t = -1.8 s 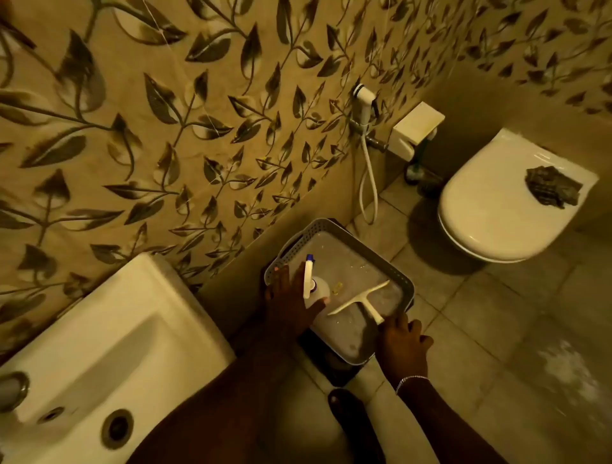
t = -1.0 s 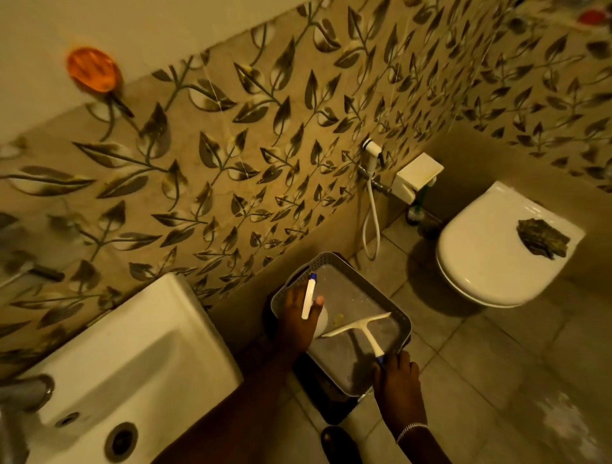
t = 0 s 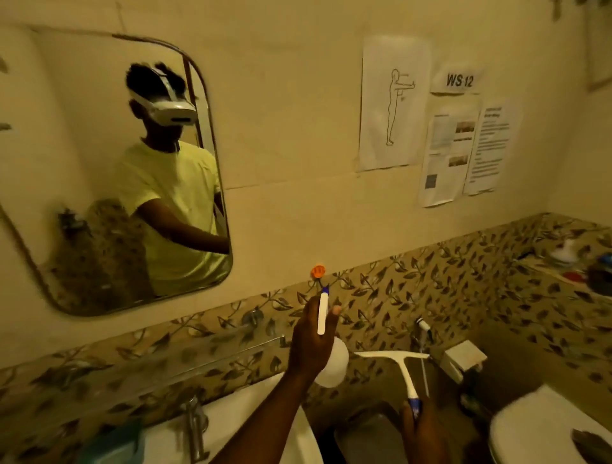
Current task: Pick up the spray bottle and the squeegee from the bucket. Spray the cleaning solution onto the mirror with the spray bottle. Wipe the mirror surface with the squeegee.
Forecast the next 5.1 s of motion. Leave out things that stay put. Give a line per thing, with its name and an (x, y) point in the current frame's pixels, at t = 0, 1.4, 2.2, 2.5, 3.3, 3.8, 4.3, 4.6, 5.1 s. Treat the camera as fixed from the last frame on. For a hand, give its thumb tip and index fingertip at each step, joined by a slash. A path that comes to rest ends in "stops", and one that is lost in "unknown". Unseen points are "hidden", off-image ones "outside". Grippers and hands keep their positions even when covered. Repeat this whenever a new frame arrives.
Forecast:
white spray bottle with blue nozzle: (330, 350) (27, 265) (89, 385) (97, 427) outside outside outside outside outside
white and blue squeegee: (405, 375) (187, 156) (183, 158) (179, 170) (8, 43) (16, 73) (61, 233) (89, 289) (113, 324)
left hand: (337, 307)/(327, 297) (8, 142)/(16, 158) (84, 294)/(86, 304) (95, 334)/(101, 343) outside outside outside outside outside
right hand: (402, 403)/(415, 400) (187, 177)/(193, 195) (186, 181)/(191, 197) (181, 195)/(188, 204) (4, 51)/(28, 70) (12, 100)/(42, 104) (61, 259)/(68, 253) (84, 317)/(92, 311) (109, 353)/(111, 350)

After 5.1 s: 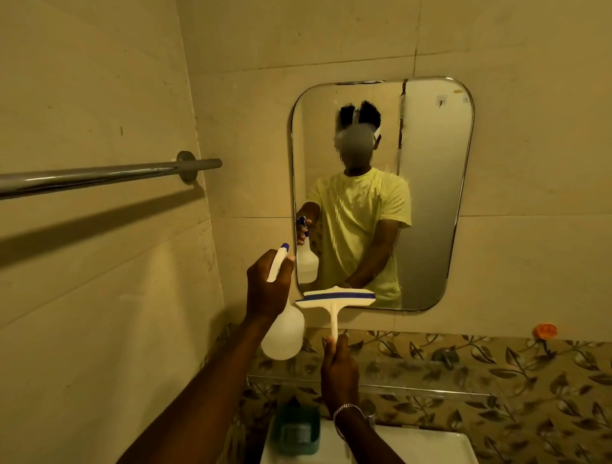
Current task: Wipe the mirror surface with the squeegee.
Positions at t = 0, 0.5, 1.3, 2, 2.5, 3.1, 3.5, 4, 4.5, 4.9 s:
white spray bottle with blue nozzle: (284, 320) (317, 297) (390, 346) (342, 372) (319, 360) (329, 353) (330, 352) (326, 358) (326, 367) (325, 367)
white and blue squeegee: (335, 319) (368, 334) (449, 358) (409, 175) (313, 115) (386, 118) (430, 157) (424, 250) (414, 317) (407, 332)
left hand: (290, 255)/(288, 256) (327, 229)/(326, 229) (411, 273)/(409, 285) (353, 298)/(352, 309) (329, 287)/(327, 297) (341, 285)/(339, 297) (342, 284)/(340, 289) (337, 290)/(337, 302) (340, 300)/(337, 304) (339, 300)/(335, 305)
right hand: (330, 343)/(329, 340) (367, 353)/(362, 356) (447, 375)/(438, 378) (414, 186)/(405, 188) (324, 122)/(333, 129) (396, 125)/(401, 132) (432, 167)/(425, 184) (425, 260)/(416, 270) (415, 327)/(404, 336) (408, 340)/(400, 338)

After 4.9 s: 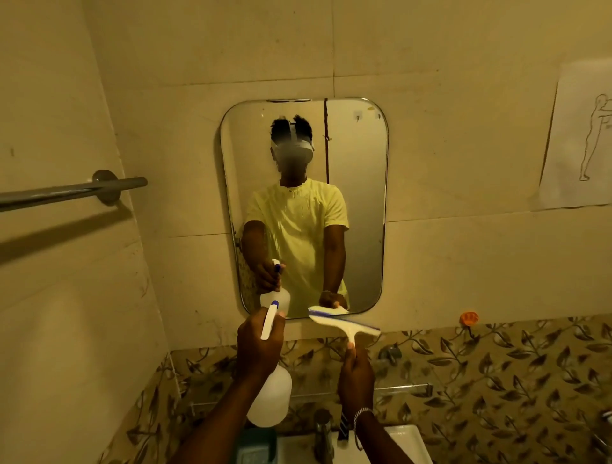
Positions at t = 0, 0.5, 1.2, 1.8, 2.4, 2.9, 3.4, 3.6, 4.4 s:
white spray bottle with blue nozzle: (271, 383) (261, 385) (247, 382) (245, 397) (244, 395) (226, 392) (223, 397) (225, 399) (263, 317)
white and blue squeegee: (351, 336) (337, 231) (291, 181) (307, 329) (299, 227) (251, 172) (272, 307) (283, 336) (337, 239)
left hand: (282, 312)/(279, 318) (270, 314)/(270, 320) (253, 312)/(254, 318) (253, 329)/(252, 331) (250, 325)/(250, 331) (229, 321)/(229, 325) (229, 327)/(228, 329) (233, 328)/(231, 330) (269, 250)/(267, 252)
right hand: (351, 343)/(346, 342) (337, 241)/(329, 248) (292, 185)/(297, 181) (305, 341)/(303, 341) (298, 237)/(294, 239) (245, 179)/(257, 176) (268, 321)/(270, 315) (281, 349)/(282, 346) (336, 251)/(343, 240)

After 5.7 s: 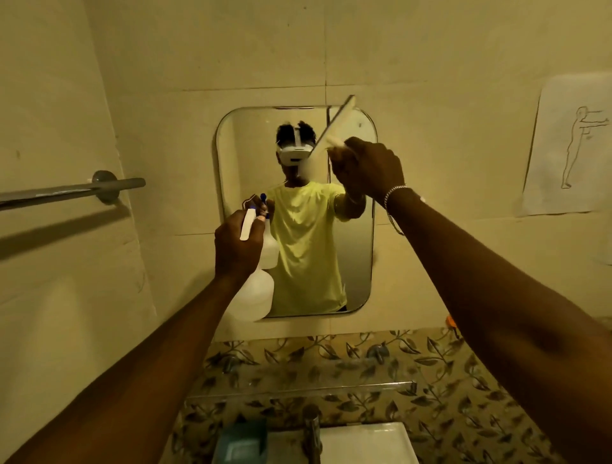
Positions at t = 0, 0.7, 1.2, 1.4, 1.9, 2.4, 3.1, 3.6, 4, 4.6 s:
white spray bottle with blue nozzle: (253, 284) (259, 296) (256, 299) (255, 301) (255, 309) (238, 314) (225, 311) (229, 320) (223, 326) (232, 323)
white and blue squeegee: (336, 141) (352, 298) (352, 299) (353, 291) (353, 331) (347, 151) (282, 169) (296, 284) (307, 322) (325, 142)
left hand: (259, 214)/(256, 216) (265, 231)/(263, 228) (261, 234)/(259, 231) (258, 235)/(257, 234) (260, 243)/(258, 242) (241, 246)/(240, 252) (227, 245)/(227, 248) (232, 253)/(230, 256) (226, 257)/(226, 263) (235, 257)/(233, 260)
right hand: (340, 149)/(348, 152) (351, 305)/(345, 310) (351, 307)/(346, 310) (354, 300)/(350, 305) (355, 332)/(351, 341) (353, 162)/(335, 170) (271, 190)/(281, 184) (293, 296)/(293, 292) (307, 332)/(303, 331) (325, 152)/(323, 157)

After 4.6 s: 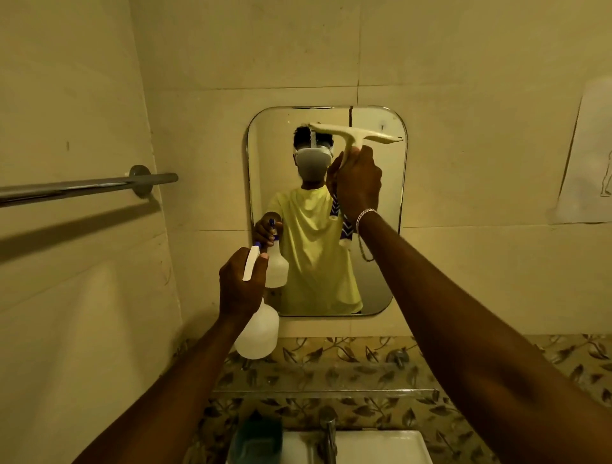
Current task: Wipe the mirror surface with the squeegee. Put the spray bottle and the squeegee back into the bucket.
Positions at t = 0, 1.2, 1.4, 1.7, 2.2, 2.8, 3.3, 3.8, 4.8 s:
white spray bottle with blue nozzle: (258, 320) (243, 331) (237, 328) (232, 327) (233, 351) (297, 376) (410, 415) outside outside
white and blue squeegee: (357, 143) (320, 133) (291, 145) (280, 233) (302, 343) (357, 342) (466, 374) outside outside
left hand: (263, 254)/(260, 257) (247, 265)/(247, 269) (241, 264)/(241, 267) (237, 264)/(236, 267) (238, 285)/(236, 288) (304, 319)/(300, 316) (419, 356)/(419, 355) outside outside
right hand: (357, 153)/(353, 158) (311, 152)/(319, 145) (283, 161)/(292, 156) (277, 247)/(282, 236) (301, 351)/(298, 353) (358, 357)/(352, 353) (475, 389)/(462, 402) outside outside

